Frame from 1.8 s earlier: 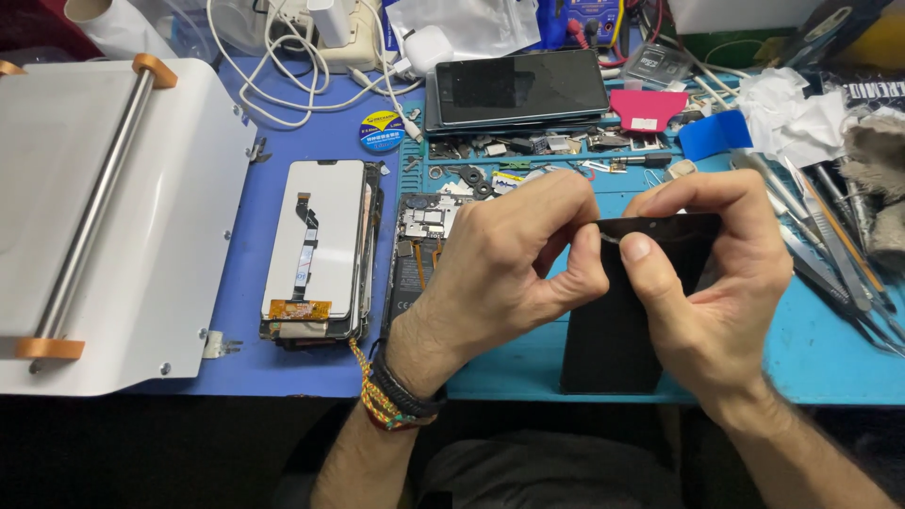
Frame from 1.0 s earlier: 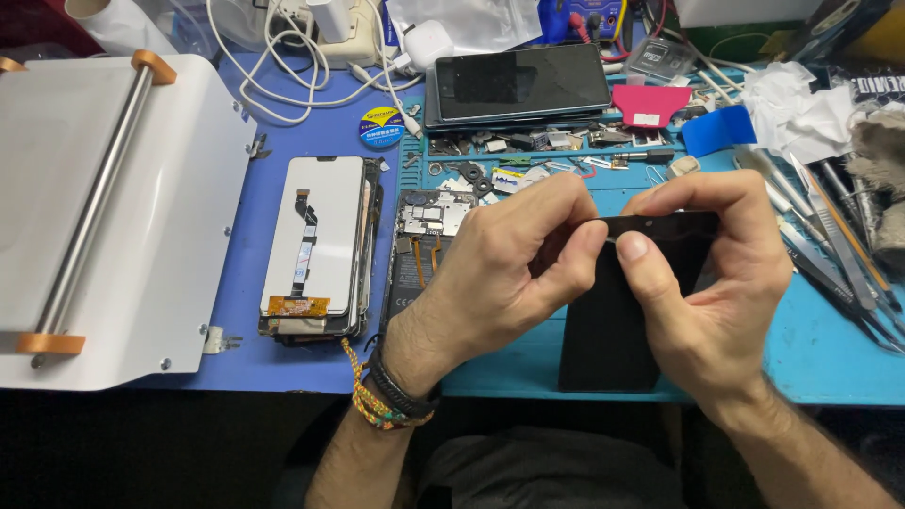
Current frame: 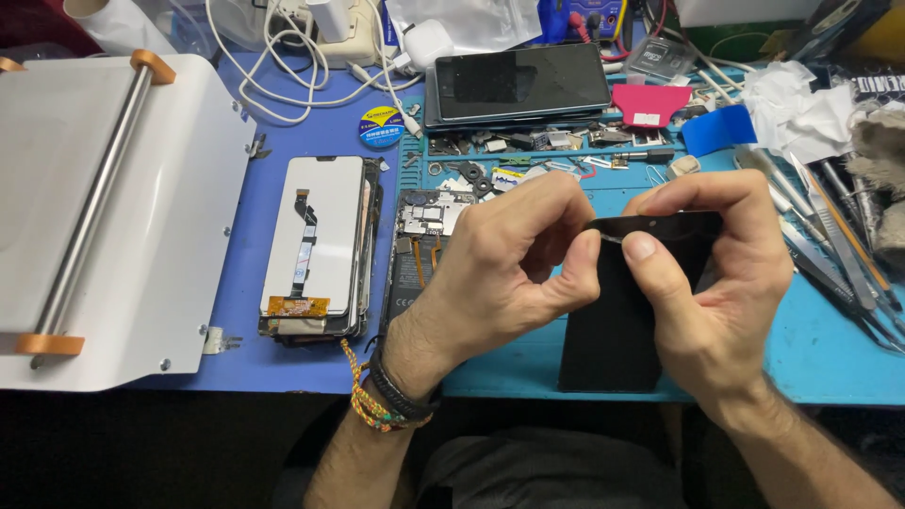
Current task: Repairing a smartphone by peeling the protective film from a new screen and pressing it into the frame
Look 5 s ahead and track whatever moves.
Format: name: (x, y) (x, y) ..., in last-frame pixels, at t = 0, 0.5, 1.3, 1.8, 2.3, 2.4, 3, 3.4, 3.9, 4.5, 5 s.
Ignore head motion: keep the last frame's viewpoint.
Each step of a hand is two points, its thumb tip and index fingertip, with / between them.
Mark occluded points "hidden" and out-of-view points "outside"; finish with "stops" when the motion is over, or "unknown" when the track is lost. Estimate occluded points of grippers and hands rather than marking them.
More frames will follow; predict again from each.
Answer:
left hand: (600, 236)/(575, 249) (577, 250)/(575, 255) (598, 236)/(577, 246) (592, 219)/(578, 246) (609, 250)/(585, 248) (603, 253)/(587, 250) (613, 241)/(581, 245) (604, 256)/(590, 246) (598, 236)/(569, 250) (577, 214)/(565, 249) (599, 244)/(578, 248)
right hand: (640, 229)/(662, 207) (620, 213)/(632, 211) (646, 231)/(632, 215) (618, 228)/(628, 207) (658, 223)/(639, 218) (644, 216)/(640, 221) (638, 239)/(634, 207) (635, 218)/(640, 215) (631, 231)/(634, 210) (609, 225)/(632, 211) (632, 220)/(632, 217)

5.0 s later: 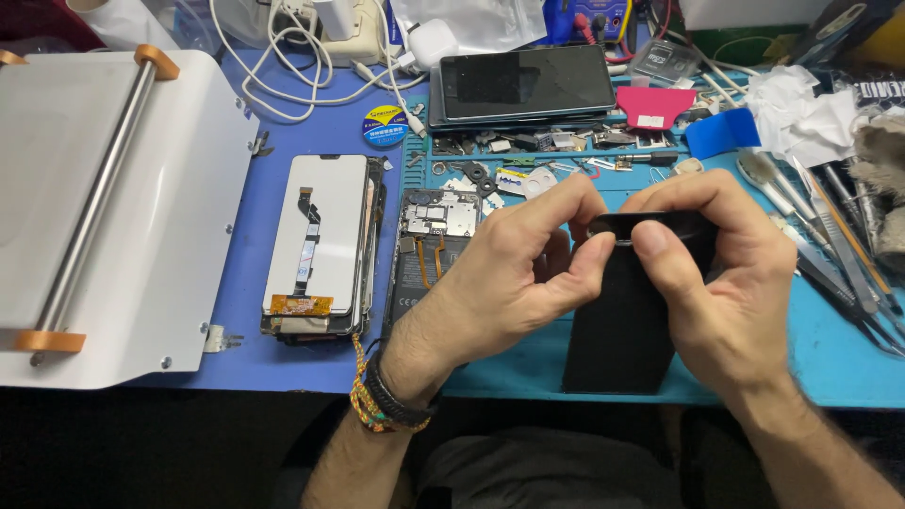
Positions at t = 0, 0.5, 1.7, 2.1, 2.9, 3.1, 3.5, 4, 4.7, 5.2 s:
left hand: (610, 247)/(589, 250) (605, 224)/(585, 262) (602, 233)/(580, 262) (597, 240)/(592, 263) (605, 243)/(604, 251) (607, 238)/(600, 259) (605, 232)/(621, 250) (612, 222)/(625, 240) (609, 216)/(618, 245) (595, 222)/(624, 229)
right hand: (642, 223)/(641, 220) (614, 231)/(640, 217) (620, 227)/(650, 208) (617, 219)/(633, 208) (624, 250)/(656, 214) (638, 240)/(654, 212) (618, 232)/(644, 210) (626, 229)/(650, 207) stops

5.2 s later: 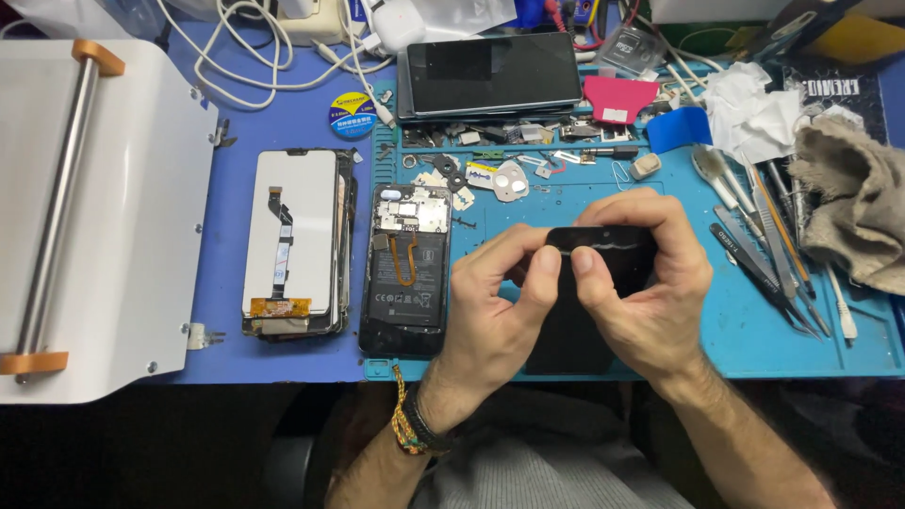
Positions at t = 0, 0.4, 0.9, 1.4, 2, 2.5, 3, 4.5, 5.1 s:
black smartphone screen: (578, 303) (576, 298) (578, 298) (588, 296) (588, 293) (594, 303) stops
left hand: (550, 246)/(577, 248) (562, 244)/(562, 262) (560, 253)/(574, 249) (585, 246)/(584, 249) (582, 243)/(588, 245) (604, 251)/(601, 259) (608, 247)/(587, 278) (628, 248)/(605, 243) (635, 250)/(611, 242)
right hand: (580, 243)/(597, 223) (582, 245)/(602, 226) (596, 237)/(601, 224) (598, 244)/(602, 224) (604, 241)/(603, 219) (628, 236)/(603, 224) (635, 248)/(622, 223) (641, 248)/(629, 267) (654, 239)/(629, 269)

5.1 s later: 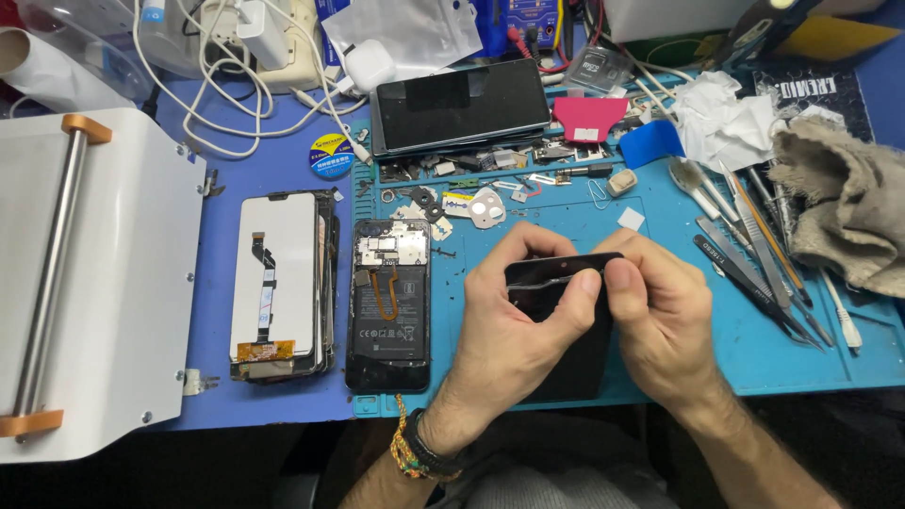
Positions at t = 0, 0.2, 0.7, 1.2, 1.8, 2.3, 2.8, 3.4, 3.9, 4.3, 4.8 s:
right hand: (616, 263)/(600, 292) (613, 274)/(589, 281) (629, 258)/(602, 290) (619, 278)/(590, 281) (618, 265)/(586, 282) (632, 278)/(580, 278) (611, 274)/(579, 278) (613, 269)/(576, 271) (628, 275)/(572, 274) (614, 277)/(570, 266) (623, 270)/(575, 285)

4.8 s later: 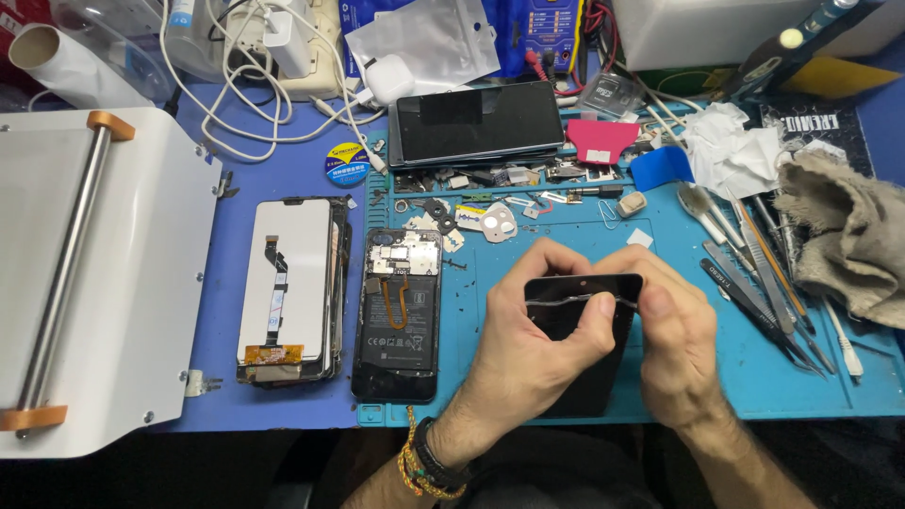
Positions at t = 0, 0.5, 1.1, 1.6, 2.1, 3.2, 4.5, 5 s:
left hand: (608, 301)/(589, 289) (603, 292)/(580, 292) (604, 304)/(581, 298) (601, 299)/(585, 292) (591, 288)/(582, 291) (590, 297)/(579, 286) (568, 314)/(579, 284) (574, 303)/(574, 280)
right hand: (642, 289)/(589, 302) (627, 301)/(578, 286) (615, 297)/(579, 289) (635, 293)/(588, 307) (612, 303)/(579, 287) (623, 300)/(583, 294) (602, 294)/(586, 295) (611, 299)/(590, 296)

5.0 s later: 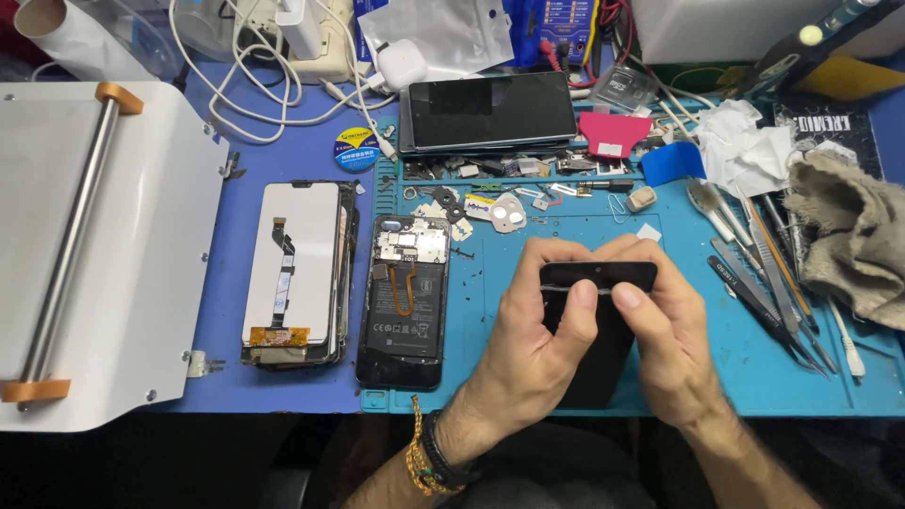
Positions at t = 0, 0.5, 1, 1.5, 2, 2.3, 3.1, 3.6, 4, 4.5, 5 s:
black smartphone screen: (593, 334) (589, 335) (590, 335) (590, 337) (592, 336) (588, 334) (584, 338) (586, 336) (583, 338) (580, 334) (569, 338)
left hand: (589, 291)/(588, 270) (573, 282)/(594, 267) (589, 294)/(588, 270) (578, 283)/(592, 267) (575, 296)/(589, 265) (553, 286)/(590, 269) (555, 305)/(590, 266) (561, 293)/(590, 269) (551, 308)/(581, 262) (547, 283)/(542, 298) (528, 310)/(551, 295)
right hand: (625, 290)/(602, 287) (600, 290)/(604, 283) (627, 290)/(607, 283) (595, 292)/(602, 285) (602, 278)/(607, 284) (583, 285)/(602, 285) (582, 284)/(603, 282) (605, 302)/(609, 287) (581, 287)/(600, 283) (577, 285)/(620, 244) (566, 275)/(580, 256)

